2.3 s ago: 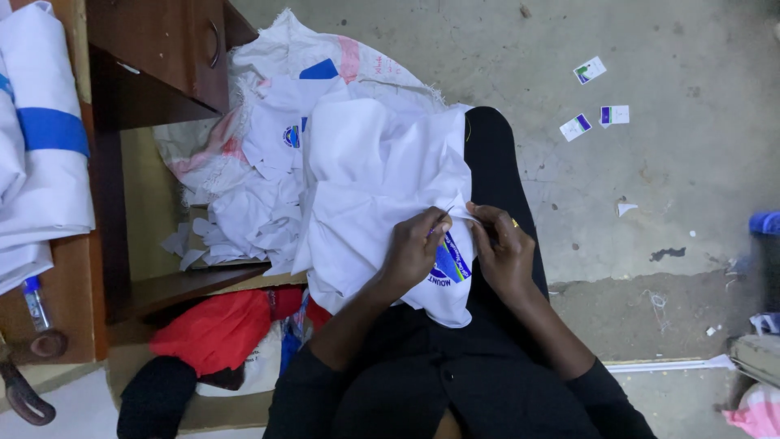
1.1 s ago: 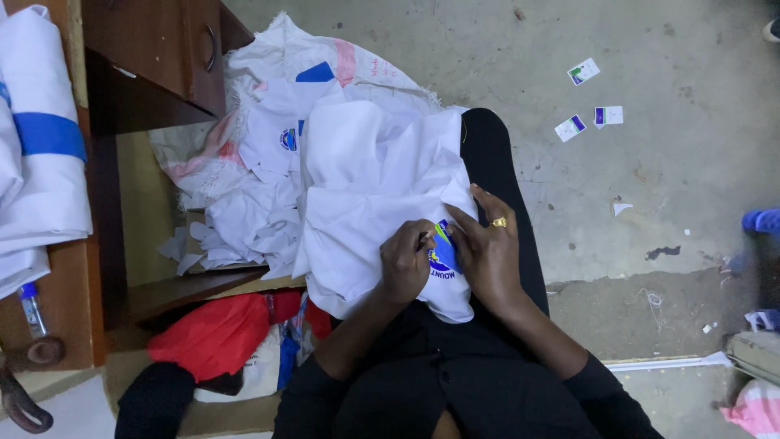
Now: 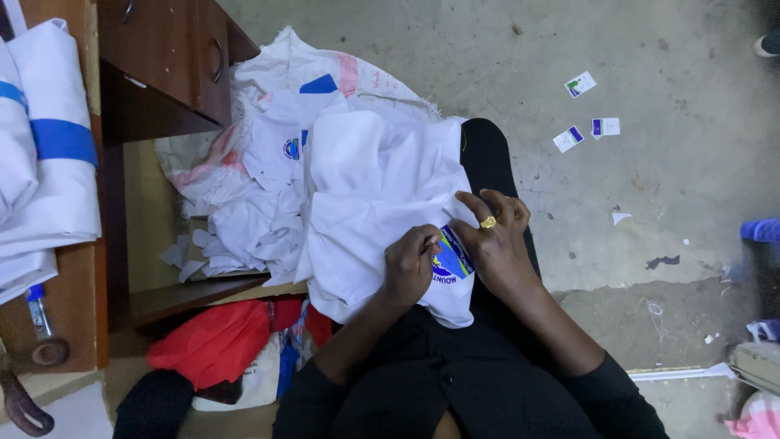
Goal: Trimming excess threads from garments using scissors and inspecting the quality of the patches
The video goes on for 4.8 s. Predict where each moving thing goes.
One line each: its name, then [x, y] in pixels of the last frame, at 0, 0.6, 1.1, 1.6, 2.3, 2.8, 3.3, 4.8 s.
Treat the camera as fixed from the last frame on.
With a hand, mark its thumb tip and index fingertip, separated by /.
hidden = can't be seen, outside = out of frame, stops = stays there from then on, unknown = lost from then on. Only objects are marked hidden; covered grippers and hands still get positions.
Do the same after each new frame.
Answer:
small purple thread snips: [428, 245] [429, 249] [435, 250] [440, 249] [450, 239] [434, 232] [437, 243] [420, 311]
left hand: [433, 233]/[438, 237] [431, 234]/[438, 239] [443, 238]/[449, 242] [446, 237]/[455, 238] [459, 230]/[464, 228] [439, 239]/[437, 211] [438, 248]/[442, 226] [437, 313]/[453, 297]
right hand: [455, 230]/[449, 224] [457, 240]/[455, 245] [455, 238]/[452, 240] [458, 234]/[457, 234] [454, 235]/[460, 239] [465, 228]/[464, 232] [464, 229]/[463, 234] [451, 247]/[443, 252]

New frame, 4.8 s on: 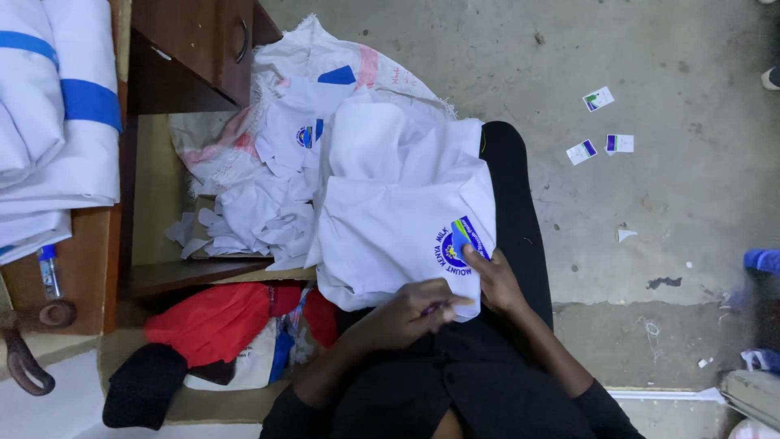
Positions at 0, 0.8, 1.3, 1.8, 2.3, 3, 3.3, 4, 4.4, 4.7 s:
small purple thread snips: [433, 309] [439, 282] [434, 285] [436, 280] stops
left hand: [450, 312]/[467, 298] [447, 292]/[441, 255] [440, 292]/[440, 262] [438, 287]/[443, 258] stops

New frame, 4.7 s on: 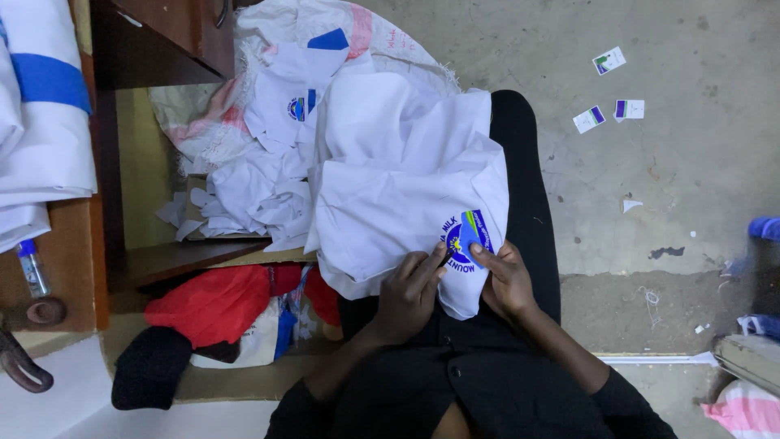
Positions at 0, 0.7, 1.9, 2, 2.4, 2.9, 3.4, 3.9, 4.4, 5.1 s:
small purple thread snips: [439, 266] [438, 265] [438, 262] [438, 263] [443, 269] [445, 269] [438, 269] [437, 311] [453, 307] [319, 222]
left hand: [442, 271]/[446, 242] [441, 267]/[445, 242] [440, 266]/[445, 242] [439, 266]/[445, 244] [447, 273]/[451, 246] [447, 275]/[452, 247] [444, 271]/[450, 248] [461, 311]/[478, 297] [460, 297]/[472, 277] [323, 224]/[321, 196]
right hand: [472, 246]/[471, 243] [474, 244]/[469, 238] [475, 244]/[472, 241] [475, 243]/[472, 241] [481, 240]/[475, 244] [484, 241]/[479, 245] [476, 248]/[475, 252] [456, 284]/[467, 252] [456, 293]/[465, 241] [461, 288]/[465, 243]

